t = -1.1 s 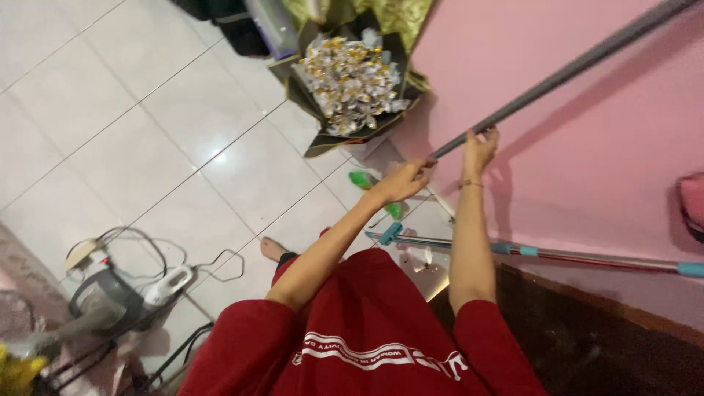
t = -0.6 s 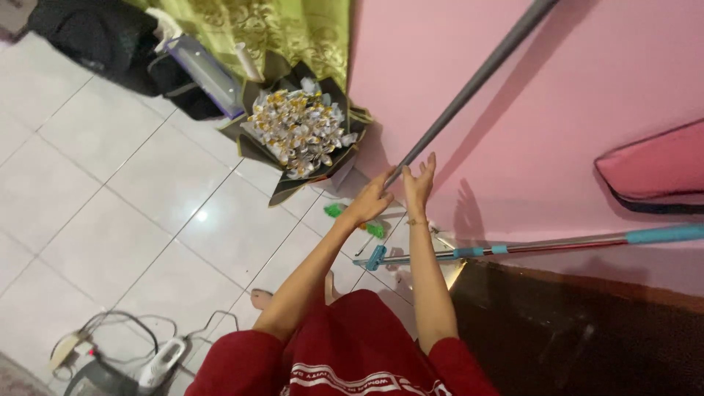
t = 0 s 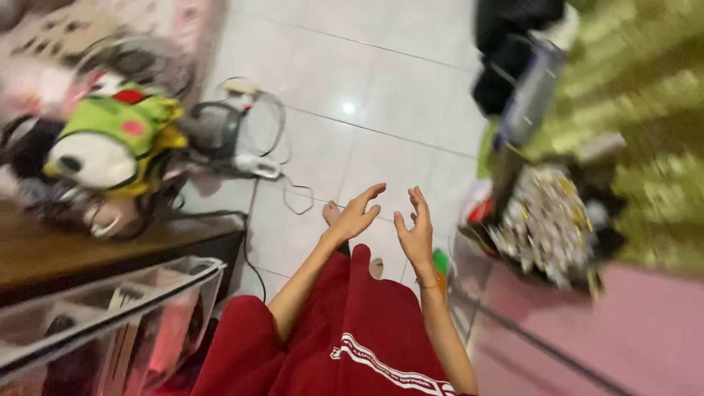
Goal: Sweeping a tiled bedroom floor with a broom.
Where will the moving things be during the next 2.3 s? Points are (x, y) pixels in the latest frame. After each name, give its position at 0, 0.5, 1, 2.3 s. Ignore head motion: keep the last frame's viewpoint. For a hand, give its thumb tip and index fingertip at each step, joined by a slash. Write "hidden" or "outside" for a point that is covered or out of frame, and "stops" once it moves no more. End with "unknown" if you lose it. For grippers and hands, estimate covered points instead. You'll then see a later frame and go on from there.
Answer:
green cartoon frog cushion: (112, 139) (112, 139) (112, 139) (93, 137)
left hand: (378, 207)/(382, 184) (266, 126)/(262, 107) (250, 55)/(235, 45) (134, 115)/(119, 123)
right hand: (397, 214)/(413, 190) (280, 124)/(281, 94) (243, 24)/(233, 5) (91, 98)/(94, 94)

